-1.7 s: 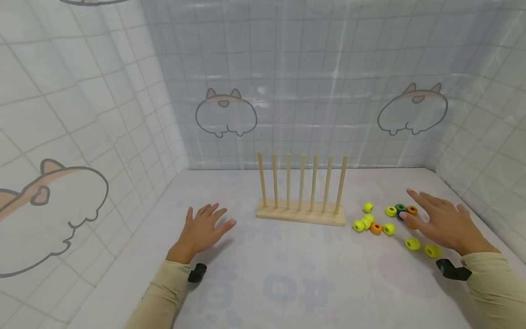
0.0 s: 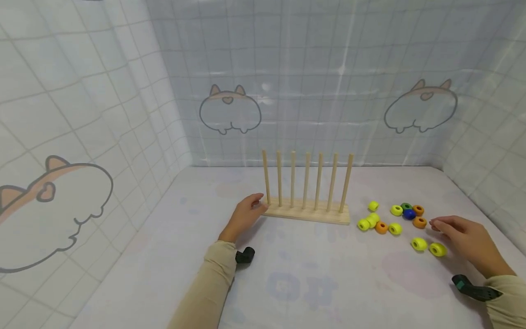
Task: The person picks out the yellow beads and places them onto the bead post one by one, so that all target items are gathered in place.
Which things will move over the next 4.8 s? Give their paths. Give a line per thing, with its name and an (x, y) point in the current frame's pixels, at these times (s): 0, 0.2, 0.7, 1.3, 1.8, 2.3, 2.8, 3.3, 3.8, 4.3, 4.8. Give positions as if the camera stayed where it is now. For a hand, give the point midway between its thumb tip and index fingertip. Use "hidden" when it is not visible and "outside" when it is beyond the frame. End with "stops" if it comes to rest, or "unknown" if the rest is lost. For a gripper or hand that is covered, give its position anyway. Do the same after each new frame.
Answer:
yellow bead: (437, 249) (437, 249) (437, 249) (437, 251) (434, 249) (432, 248) (433, 244) (438, 228) (436, 223) (430, 223) (429, 221)
right hand: (431, 223) (431, 229) (431, 239) (429, 245) (426, 245) (422, 245) (425, 241) (431, 227) (432, 222) (425, 221) (424, 219)

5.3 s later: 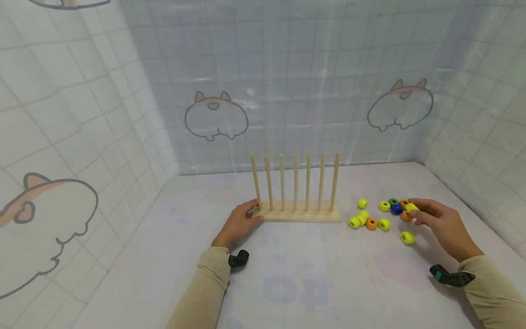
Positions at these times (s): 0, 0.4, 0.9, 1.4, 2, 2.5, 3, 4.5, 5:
yellow bead: (412, 209) (400, 201) (392, 195) (385, 193) (382, 188) (376, 182) (371, 179) (358, 170) (357, 168)
right hand: (407, 206) (395, 198) (387, 193) (379, 191) (377, 186) (370, 180) (363, 178) (351, 170) (350, 167)

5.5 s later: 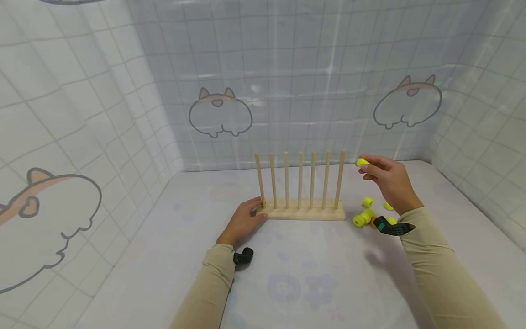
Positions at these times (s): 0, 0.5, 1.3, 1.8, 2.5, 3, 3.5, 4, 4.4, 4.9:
yellow bead: (362, 163) (361, 161) (360, 157) (360, 152) (359, 146) (355, 142) (350, 144) (348, 144) stops
right hand: (355, 161) (354, 159) (353, 155) (352, 151) (352, 145) (347, 141) (342, 142) (341, 142) (339, 142) (337, 143)

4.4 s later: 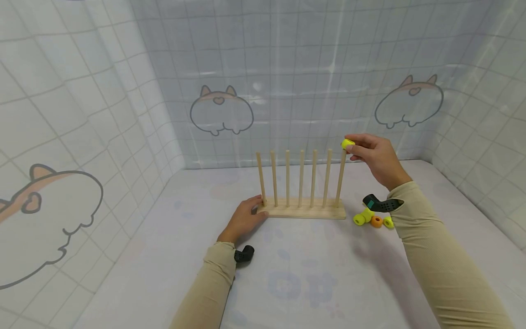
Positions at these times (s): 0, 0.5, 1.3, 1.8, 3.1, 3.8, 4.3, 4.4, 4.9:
yellow bead: (348, 144) (346, 144) (346, 148) (344, 150) (336, 205) stops
right hand: (340, 142) (338, 142) (338, 146) (337, 148) (362, 173) (384, 195) (398, 207) (400, 210) (406, 216)

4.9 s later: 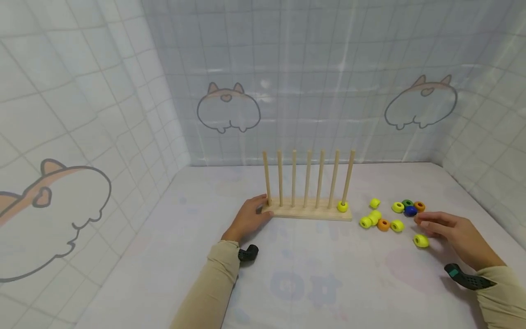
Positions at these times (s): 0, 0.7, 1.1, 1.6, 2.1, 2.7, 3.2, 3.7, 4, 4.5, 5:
yellow bead: (421, 241) (421, 241) (421, 241) (421, 240) (420, 240) (419, 237) (418, 230) (417, 226) (416, 225) stops
right hand: (415, 220) (417, 226) (417, 231) (413, 235) (412, 238) (412, 236) (413, 227) (412, 223) stops

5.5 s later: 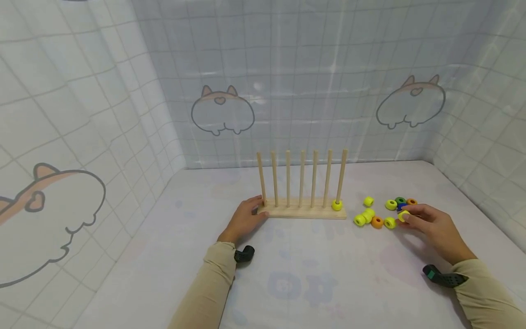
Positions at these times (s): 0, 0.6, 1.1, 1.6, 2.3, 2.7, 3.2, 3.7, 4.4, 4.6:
yellow bead: (404, 217) (389, 207) (384, 199) (383, 195) (378, 190) (375, 188) (373, 186) (371, 183) stops
right hand: (399, 215) (384, 205) (380, 198) (378, 192) (372, 188) (371, 186) (368, 185) (365, 180) stops

